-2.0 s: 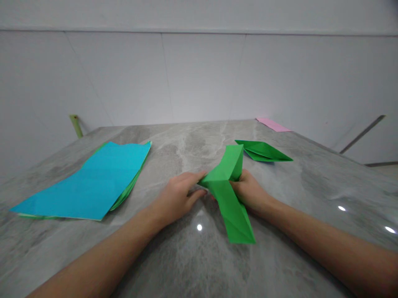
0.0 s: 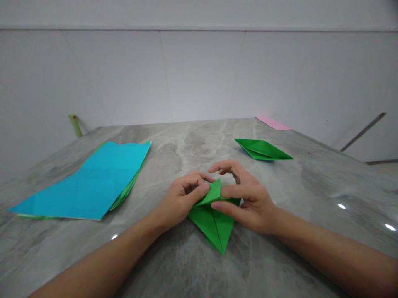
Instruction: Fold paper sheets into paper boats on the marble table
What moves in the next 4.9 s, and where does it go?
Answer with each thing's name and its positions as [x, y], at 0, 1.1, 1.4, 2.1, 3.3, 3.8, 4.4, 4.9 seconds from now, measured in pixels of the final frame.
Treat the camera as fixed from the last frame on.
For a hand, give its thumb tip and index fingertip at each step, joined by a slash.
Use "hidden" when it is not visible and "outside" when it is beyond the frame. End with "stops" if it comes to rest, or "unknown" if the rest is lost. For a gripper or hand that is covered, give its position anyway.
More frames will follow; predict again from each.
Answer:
green partly folded paper sheet: [216, 213] [215, 211] [216, 212] [221, 193] [216, 206] [218, 212] [220, 209] [219, 214]
left hand: [210, 186]/[206, 200] [209, 185]/[206, 198] [208, 182]/[210, 192] [207, 181]/[208, 187] [206, 189]/[208, 194] [208, 191]/[210, 196] [208, 191]/[209, 195] [209, 186]/[210, 190]
right hand: [214, 205]/[215, 206] [213, 201]/[215, 207] [215, 197]/[217, 203] [222, 166]/[218, 174] [214, 184]/[214, 191] [214, 189]/[221, 194] [220, 178]/[227, 191] [217, 182]/[221, 194]

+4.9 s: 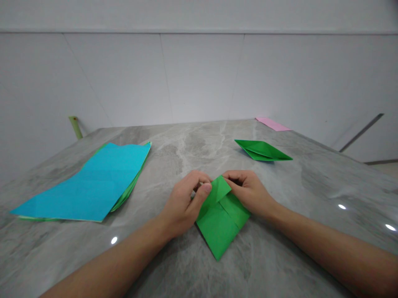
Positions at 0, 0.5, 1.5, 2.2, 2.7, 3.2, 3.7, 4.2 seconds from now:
green partly folded paper sheet: [221, 215] [220, 215] [208, 196] [215, 198] [216, 205] [215, 201] [216, 201] [216, 196]
left hand: [210, 186]/[211, 190] [213, 189]/[210, 200] [199, 191]/[199, 177] [214, 206]/[213, 184] [226, 222]/[216, 184] [229, 222]/[212, 179] [230, 225]/[211, 178] [225, 216]/[228, 191]
right hand: [218, 183]/[222, 194] [216, 182]/[226, 197] [210, 199]/[203, 191] [212, 186]/[209, 172] [210, 197]/[216, 164] [211, 199]/[216, 164] [224, 214]/[220, 167] [229, 185]/[230, 157]

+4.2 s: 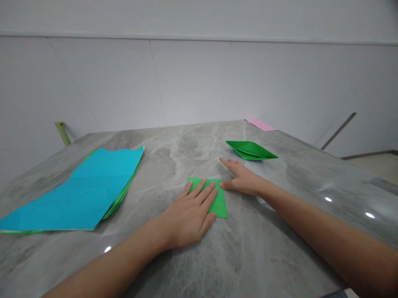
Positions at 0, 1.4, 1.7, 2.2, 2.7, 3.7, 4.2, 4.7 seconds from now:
green partly folded paper sheet: [209, 196] [205, 198] [206, 198] [207, 199] [206, 203] [209, 208] stops
left hand: [218, 215]/[220, 191] [213, 204]/[209, 182] [216, 206]/[217, 187] [218, 210]/[215, 186] [205, 207]/[210, 186] [215, 219]/[210, 190] unknown
right hand: [221, 185]/[222, 158] [210, 182]/[223, 154] [220, 198]/[221, 158] [221, 204]/[219, 162] [210, 198]/[218, 161] [208, 197]/[216, 163] [221, 199]/[222, 165] [233, 198]/[225, 163]

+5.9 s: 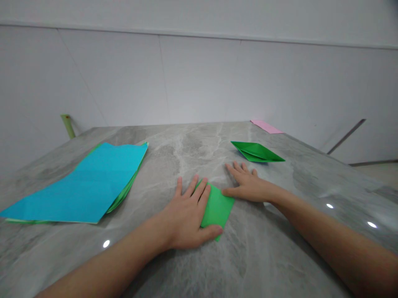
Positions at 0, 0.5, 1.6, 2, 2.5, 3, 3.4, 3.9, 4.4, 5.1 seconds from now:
green partly folded paper sheet: [214, 209] [215, 209] [214, 209] [215, 209] [210, 204] [206, 186] [211, 196] [209, 181] [210, 183] [199, 173]
right hand: [222, 192]/[228, 165] [213, 183]/[224, 158] [229, 192]/[227, 163] [240, 197]/[226, 168] [214, 198]/[225, 197] [214, 183]/[219, 188] [211, 194]/[212, 196] [213, 180]/[212, 179] [211, 182]/[213, 183] [211, 185]/[218, 188]

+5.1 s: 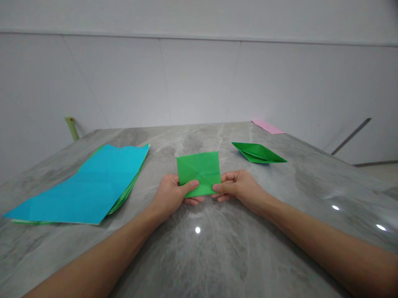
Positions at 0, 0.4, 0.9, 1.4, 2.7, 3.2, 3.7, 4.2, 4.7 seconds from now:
green partly folded paper sheet: [199, 174] [206, 177] [210, 168] [208, 167] [208, 191] [205, 197] [211, 228] [214, 198] [217, 207]
left hand: [202, 182]/[202, 185] [208, 185]/[206, 188] [210, 183]/[202, 202] [211, 188]/[196, 217] [207, 186]/[205, 190] [207, 190]/[203, 195] [214, 214]/[207, 222] [204, 183]/[204, 191] [208, 192]/[206, 203]
right hand: [211, 187]/[218, 189] [217, 176]/[224, 182] [208, 190]/[211, 188] [214, 180]/[222, 185] [210, 192]/[210, 191] [211, 186]/[220, 193] [204, 201]/[219, 210] [216, 177]/[225, 184] [214, 176]/[223, 191]

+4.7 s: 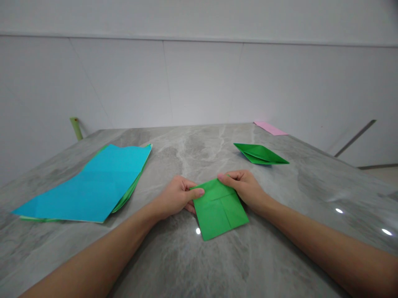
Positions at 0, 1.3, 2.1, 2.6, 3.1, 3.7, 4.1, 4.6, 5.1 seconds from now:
green partly folded paper sheet: [218, 208] [208, 220] [215, 201] [227, 181] [217, 193] [208, 203] [207, 201] [207, 211] [212, 213]
left hand: [210, 193]/[208, 203] [214, 202]/[210, 208] [212, 203]/[209, 199] [218, 205]/[208, 205] [218, 201]/[215, 196] [204, 197]/[214, 181] [204, 206]/[217, 192] [200, 222]/[216, 207] [202, 235]/[210, 191]
right hand: [216, 177]/[225, 192] [210, 197]/[219, 205] [221, 172]/[224, 181] [235, 158]/[237, 167] [222, 170]/[226, 179] [216, 181]/[220, 187] [226, 212]/[214, 205] [222, 212]/[215, 215] [222, 215]/[217, 217]

